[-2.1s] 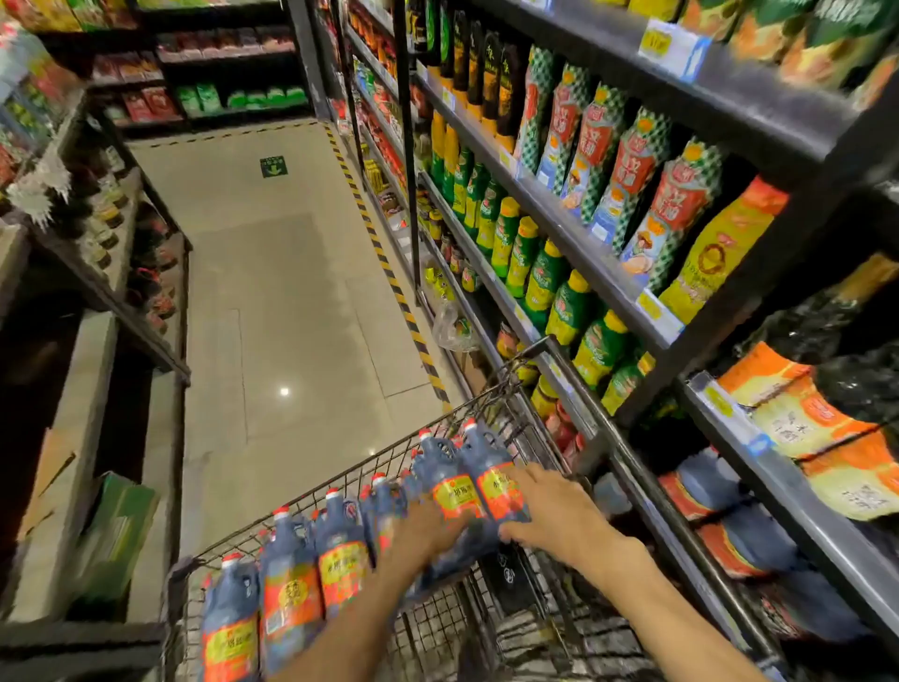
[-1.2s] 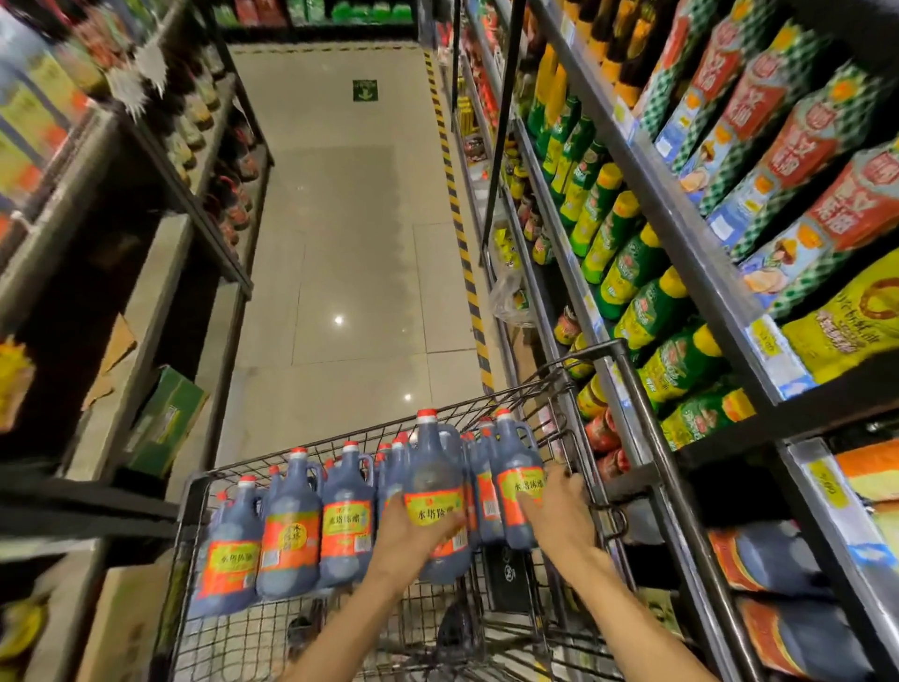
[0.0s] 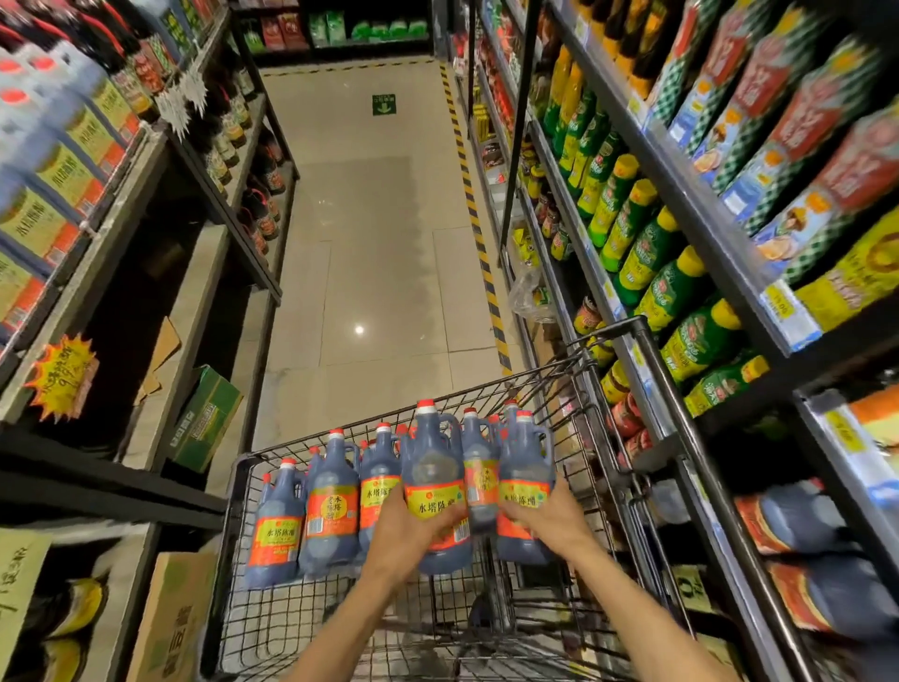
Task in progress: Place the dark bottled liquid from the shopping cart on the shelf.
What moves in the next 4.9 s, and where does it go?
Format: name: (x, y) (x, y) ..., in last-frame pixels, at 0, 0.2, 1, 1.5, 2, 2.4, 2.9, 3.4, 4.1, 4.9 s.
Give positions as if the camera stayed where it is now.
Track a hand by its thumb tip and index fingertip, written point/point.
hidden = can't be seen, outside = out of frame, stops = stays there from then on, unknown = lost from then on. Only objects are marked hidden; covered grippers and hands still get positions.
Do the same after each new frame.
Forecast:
dark vinegar jug with yellow-orange label: (435, 495) (453, 503) outside hidden hidden hidden hidden hidden hidden hidden
dark vinegar jug with yellow-orange label: (525, 492) (552, 514) outside hidden hidden hidden hidden hidden hidden hidden
left hand: (466, 512)/(437, 486) (482, 523)/(452, 495) outside unknown
right hand: (493, 515)/(518, 494) (522, 536)/(562, 500) outside unknown

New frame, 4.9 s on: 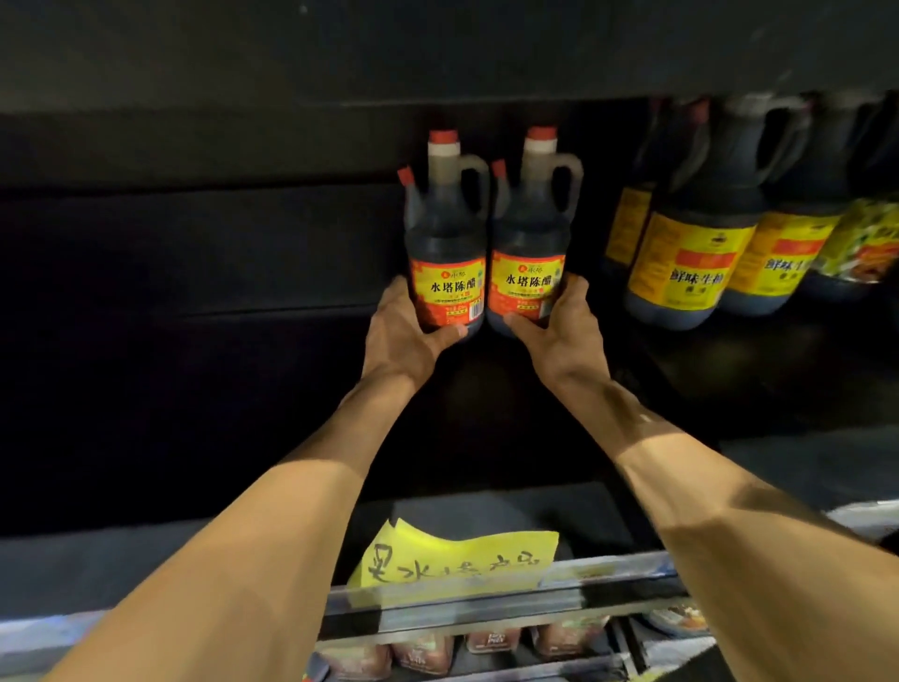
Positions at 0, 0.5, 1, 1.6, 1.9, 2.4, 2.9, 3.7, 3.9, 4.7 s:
dark vinegar jug with yellow-orange label: (447, 253) (448, 244) (447, 244) (446, 296) stops
dark vinegar jug with yellow-orange label: (530, 249) (528, 240) (527, 240) (518, 293) stops
left hand: (464, 329)/(426, 288) (463, 316)/(407, 272) (461, 314)/(408, 272) (452, 365)/(406, 321) (310, 441)/(276, 362) unknown
right hand: (507, 316)/(551, 286) (506, 307)/(551, 274) (511, 307)/(551, 271) (499, 368)/(547, 313) (429, 439)/(455, 337) unknown

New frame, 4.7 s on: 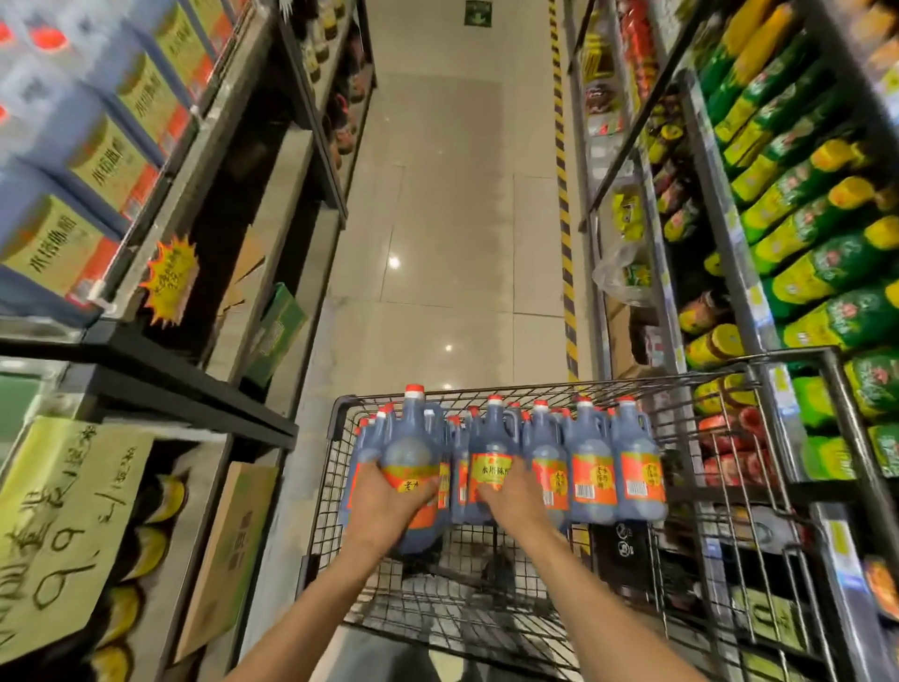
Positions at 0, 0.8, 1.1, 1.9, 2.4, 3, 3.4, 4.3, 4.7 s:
dark vinegar jug with round yellow emblem: (410, 475) (365, 480) (403, 466) outside hidden hidden hidden hidden hidden
dark vinegar jug with yellow-orange label: (493, 461) (481, 462) (505, 480) outside hidden hidden hidden hidden hidden
left hand: (438, 486)/(405, 466) (389, 490)/(354, 467) (428, 486)/(399, 451) outside unknown
right hand: (477, 489)/(501, 469) (450, 471)/(501, 473) (470, 496)/(503, 478) outside unknown

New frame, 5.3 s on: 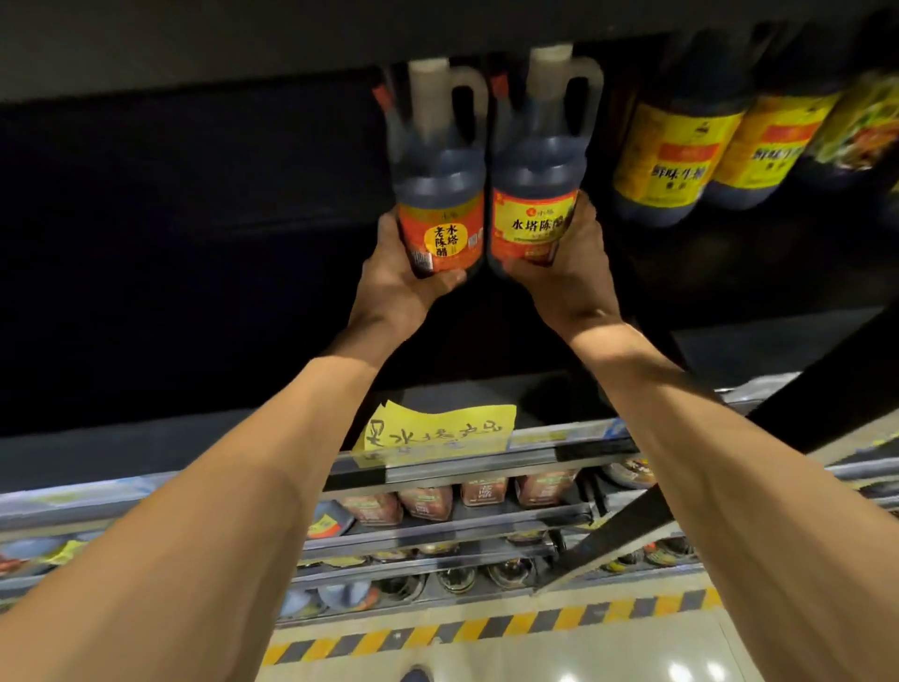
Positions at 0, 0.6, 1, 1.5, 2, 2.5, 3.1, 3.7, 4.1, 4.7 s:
dark vinegar jug with round yellow emblem: (440, 190) (441, 194) (442, 196) (446, 232) stops
dark vinegar jug with yellow-orange label: (537, 180) (537, 181) (535, 186) (528, 224) stops
left hand: (463, 275)/(416, 219) (466, 273)/(417, 219) (473, 277)/(404, 212) (370, 340)/(316, 254) outside unknown
right hand: (495, 260)/(567, 191) (501, 258)/(565, 205) (502, 277)/(581, 214) (456, 347)/(481, 271) outside unknown

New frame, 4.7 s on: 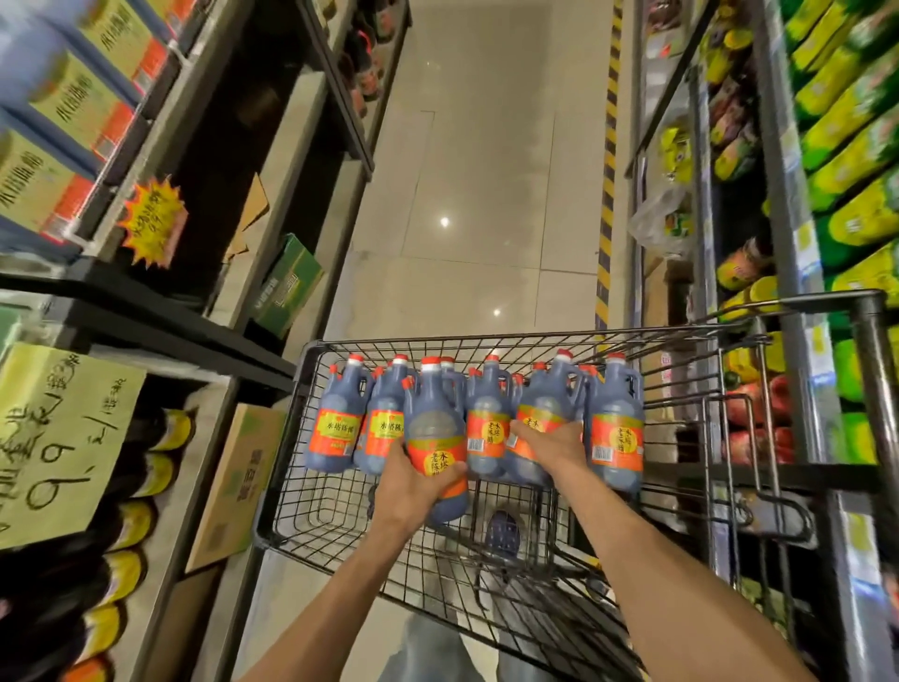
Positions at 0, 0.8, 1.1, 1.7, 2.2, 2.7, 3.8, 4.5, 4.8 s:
dark vinegar jug with round yellow emblem: (435, 447) (528, 556) outside hidden hidden hidden hidden hidden hidden
dark vinegar jug with round yellow emblem: (542, 422) (649, 591) outside hidden hidden hidden hidden hidden hidden
left hand: (464, 466)/(422, 439) (549, 621)/(525, 497) outside unknown
right hand: (505, 426)/(550, 426) (593, 626)/(667, 559) outside unknown

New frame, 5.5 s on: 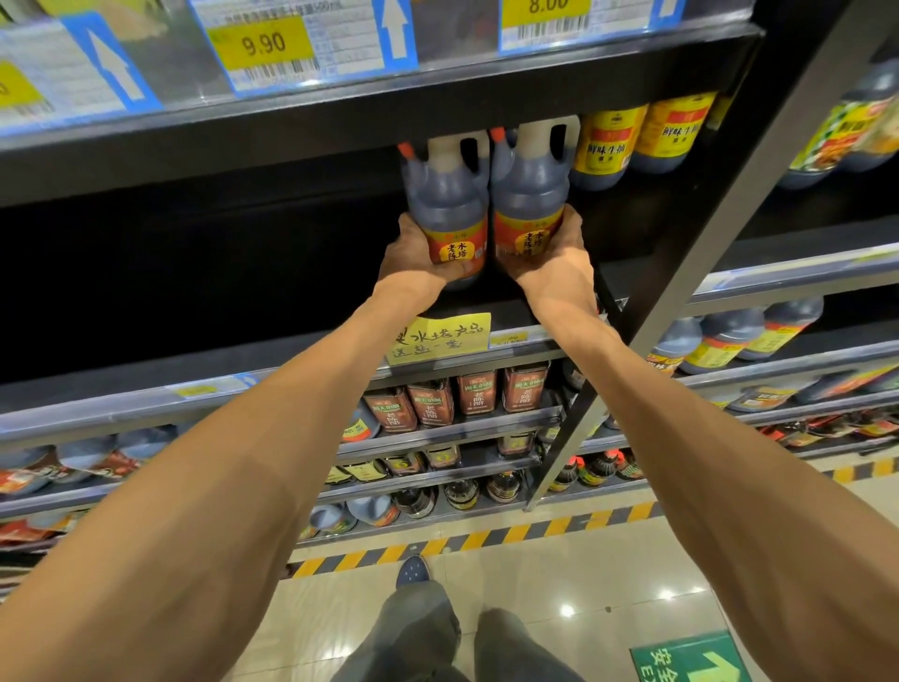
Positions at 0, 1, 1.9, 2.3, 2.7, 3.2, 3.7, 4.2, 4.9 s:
dark vinegar jug with round yellow emblem: (451, 214) (431, 231) hidden hidden hidden hidden hidden hidden hidden
dark vinegar jug with round yellow emblem: (530, 201) (511, 214) hidden hidden hidden hidden hidden hidden hidden
left hand: (470, 263)/(425, 227) (228, 402)/(178, 349) outside outside outside outside outside outside outside
right hand: (501, 252)/(551, 210) (404, 309)/(463, 257) outside outside outside outside outside outside outside

